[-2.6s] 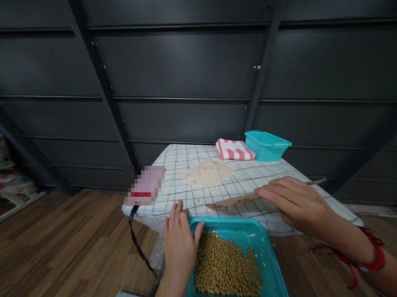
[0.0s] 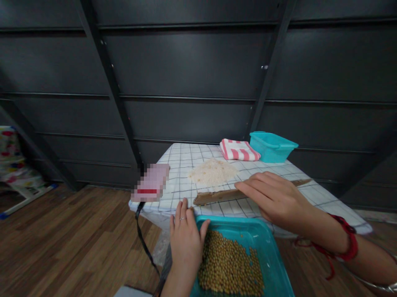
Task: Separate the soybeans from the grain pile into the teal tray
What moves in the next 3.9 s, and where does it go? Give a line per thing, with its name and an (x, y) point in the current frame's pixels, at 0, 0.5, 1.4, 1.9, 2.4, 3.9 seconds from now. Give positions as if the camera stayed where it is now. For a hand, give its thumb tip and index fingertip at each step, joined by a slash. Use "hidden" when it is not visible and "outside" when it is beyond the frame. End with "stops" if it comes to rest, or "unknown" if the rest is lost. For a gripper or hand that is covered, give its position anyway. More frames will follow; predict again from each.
brown cardboard piece: (241, 194) (244, 196) (263, 189) (250, 194) (244, 205) (243, 151)
right hand: (252, 191)/(237, 188) (260, 193)/(243, 192) (293, 184)/(265, 185) (264, 197)/(251, 196) (263, 213)/(248, 212) (252, 148)/(238, 144)

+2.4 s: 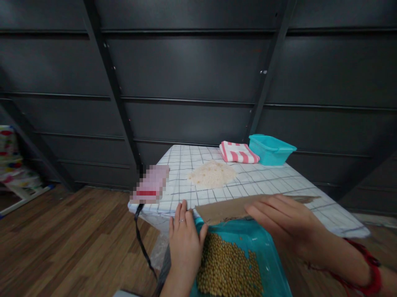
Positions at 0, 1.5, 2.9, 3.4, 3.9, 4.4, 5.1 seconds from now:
brown cardboard piece: (243, 208) (243, 155) (247, 155) (246, 156) (245, 155) (249, 154) (263, 155)
left hand: (206, 221)/(194, 211) (213, 220)/(201, 211) (218, 221)/(205, 211) stops
right hand: (261, 215)/(247, 214) (252, 151)/(238, 147) (246, 152)/(237, 149) (247, 151)/(238, 149) (247, 152)/(237, 150) (259, 151)/(244, 146) (273, 152)/(257, 148)

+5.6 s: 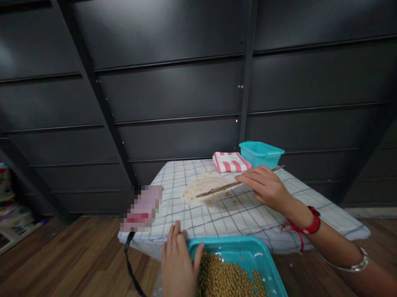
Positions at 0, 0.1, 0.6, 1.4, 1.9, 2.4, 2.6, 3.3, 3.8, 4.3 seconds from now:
brown cardboard piece: (234, 184) (238, 182) (248, 186) (257, 185) (262, 186) (265, 197) (262, 201) (245, 204) (245, 223) (254, 206)
right hand: (252, 180)/(235, 181) (255, 178)/(238, 178) (265, 182)/(248, 180) (276, 182)/(257, 180) (278, 182)/(260, 181) (288, 195)/(263, 191) (285, 200)/(259, 197) (260, 198)/(243, 196) (260, 215)/(245, 219) (271, 201)/(250, 197)

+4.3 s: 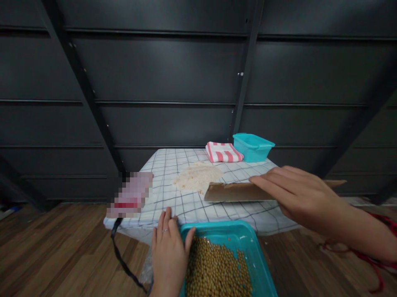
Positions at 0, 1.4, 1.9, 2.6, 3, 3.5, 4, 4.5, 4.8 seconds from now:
brown cardboard piece: (256, 191) (227, 180) (231, 189) (244, 184) (250, 189) (239, 196) (232, 210) (238, 174) (219, 153)
left hand: (195, 230)/(179, 220) (189, 228)/(175, 220) (188, 230)/(174, 220) stops
right hand: (275, 186)/(251, 182) (235, 178)/(224, 175) (242, 187)/(228, 185) (262, 179)/(241, 177) (268, 183)/(247, 182) (258, 192)/(238, 191) (249, 199)/(232, 204) (256, 168)/(238, 165) (227, 146)/(215, 144)

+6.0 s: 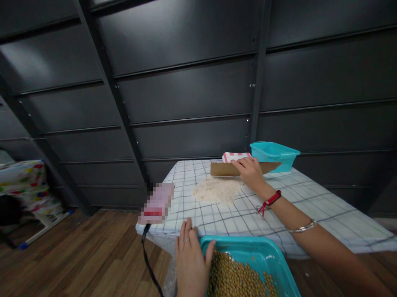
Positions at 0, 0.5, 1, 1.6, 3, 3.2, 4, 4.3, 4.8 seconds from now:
brown cardboard piece: (237, 169) (237, 167) (236, 169) (236, 168) (231, 171) (235, 170) (234, 170) (223, 176) (229, 172)
right hand: (240, 166)/(231, 163) (233, 166)/(228, 161) (230, 168)/(224, 163) (238, 162)/(230, 161) (236, 167)/(225, 166) (244, 164)/(231, 163) (244, 164)/(231, 163) (230, 171)/(218, 172) (240, 165)/(231, 166)

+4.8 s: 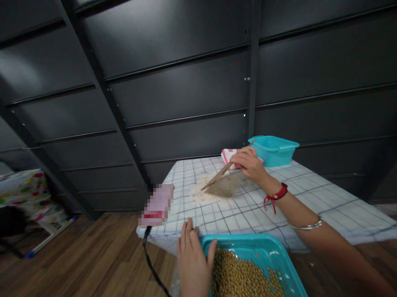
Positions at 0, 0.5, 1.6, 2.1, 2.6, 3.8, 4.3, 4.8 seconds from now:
brown cardboard piece: (225, 170) (217, 178) (181, 185) (188, 179) (193, 174) hidden (200, 158) (201, 170)
left hand: (212, 239)/(200, 230) (211, 239)/(200, 230) (204, 240)/(194, 233) stops
right hand: (236, 162)/(226, 164) (232, 168)/(221, 172) (190, 170)/(188, 172) unknown

